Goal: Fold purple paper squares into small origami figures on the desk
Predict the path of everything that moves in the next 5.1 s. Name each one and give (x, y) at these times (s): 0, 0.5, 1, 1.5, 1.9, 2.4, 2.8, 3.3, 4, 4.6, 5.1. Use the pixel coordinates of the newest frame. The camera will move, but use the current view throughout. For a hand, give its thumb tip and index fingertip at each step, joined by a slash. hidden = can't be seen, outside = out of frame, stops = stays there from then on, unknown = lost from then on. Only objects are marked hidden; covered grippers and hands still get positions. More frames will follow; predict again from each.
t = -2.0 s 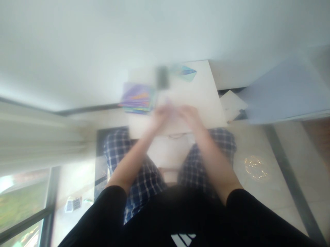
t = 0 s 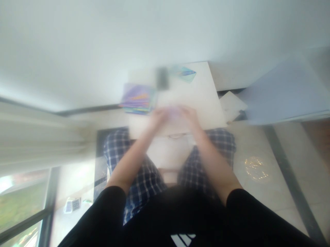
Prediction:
small purple origami figure: (174, 113) (171, 112) (171, 113) (173, 112) (172, 112) (173, 115) (173, 110) (174, 109) (171, 109) (172, 114) (198, 94)
right hand: (177, 108)/(176, 106) (175, 110)/(175, 109) (175, 111)/(174, 110) (174, 111)/(174, 110) (175, 110)/(174, 111) (175, 111)/(175, 110) (178, 109)/(181, 105) (182, 105)/(188, 103) (177, 111)/(176, 106) (175, 115)/(174, 111) (200, 95)/(200, 95)

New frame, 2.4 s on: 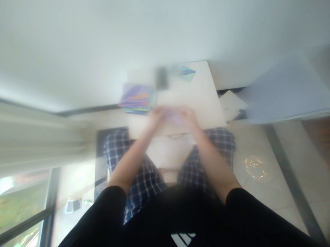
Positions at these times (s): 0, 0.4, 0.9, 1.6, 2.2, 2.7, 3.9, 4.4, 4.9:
small purple origami figure: (173, 115) (173, 110) (174, 109) (171, 109) (171, 114) (197, 94) (203, 83) (201, 85) (201, 85)
right hand: (175, 111)/(175, 109) (177, 108)/(181, 105) (182, 105)/(188, 103) (177, 110)/(176, 106) (175, 114)/(174, 111) (200, 95)/(200, 94) (190, 92)/(189, 85) (148, 106)/(138, 98) (148, 112)/(143, 106)

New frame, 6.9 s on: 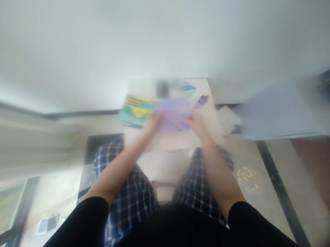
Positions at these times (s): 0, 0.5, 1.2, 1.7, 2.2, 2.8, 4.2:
purple paper square with orange pattern: (173, 115) (168, 114) (170, 120) (172, 116) (174, 117) (172, 117) (168, 107)
left hand: (163, 113)/(162, 117) (165, 115)/(164, 111) (168, 117)/(167, 114) (166, 113)/(165, 114) (167, 114)/(166, 114) (163, 110)/(164, 111) (166, 115)/(161, 110)
right hand: (181, 117)/(180, 112) (174, 121)/(173, 114) (174, 121)/(174, 113) (173, 120)/(173, 115) (173, 118)/(174, 119) (180, 112)/(176, 118) (175, 114)/(176, 111)

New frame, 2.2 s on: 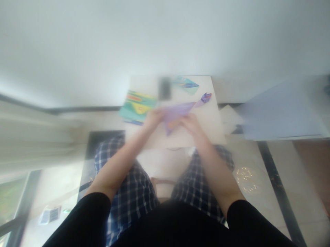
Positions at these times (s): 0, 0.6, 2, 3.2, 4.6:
purple paper square with orange pattern: (175, 115) (174, 115) (169, 105) (171, 101) (174, 114)
left hand: (169, 112)/(168, 112) (165, 107)/(166, 109) (168, 113)/(163, 107) (154, 98)/(157, 99) (160, 105)/(158, 106)
right hand: (174, 116)/(175, 117) (181, 109)/(177, 116) (176, 112)/(177, 109) (187, 108)/(186, 107) (178, 117)/(178, 117)

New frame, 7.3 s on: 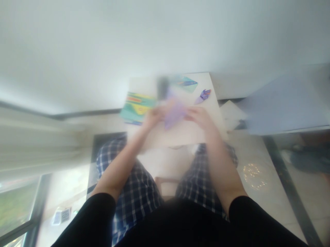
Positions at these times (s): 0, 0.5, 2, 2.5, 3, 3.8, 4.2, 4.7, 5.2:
purple paper square with orange pattern: (174, 111) (174, 110) (170, 113) (170, 111) (172, 111) (168, 112) (165, 110) (171, 113) (165, 116)
left hand: (166, 112)/(165, 111) (171, 117)/(170, 108) unknown
right hand: (183, 112)/(182, 112) (180, 112)/(179, 111) (176, 112)/(176, 110) (176, 113)/(181, 110) (179, 112)/(179, 107) (174, 115)/(176, 103) (171, 119)/(173, 101) (176, 112)/(177, 105) (175, 114)/(171, 114)

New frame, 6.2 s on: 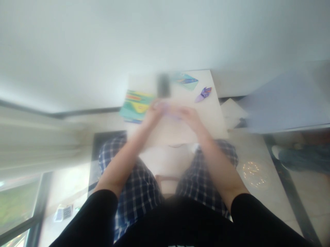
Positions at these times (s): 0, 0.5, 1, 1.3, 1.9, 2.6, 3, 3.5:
purple paper square with orange pattern: (170, 111) (173, 114) (172, 117) (172, 117) (172, 119) (173, 113) stops
left hand: (166, 107)/(162, 100) (171, 113)/(170, 115) (171, 113)/(170, 112) (170, 113)/(169, 113) (170, 113)/(170, 114) (167, 109)/(168, 111) (168, 107)/(168, 110) (166, 105)/(166, 107)
right hand: (175, 113)/(174, 112) (177, 113)/(177, 108) (176, 110)/(176, 111) (177, 108)/(178, 109) (178, 109)/(178, 110) (185, 102)/(184, 105) stops

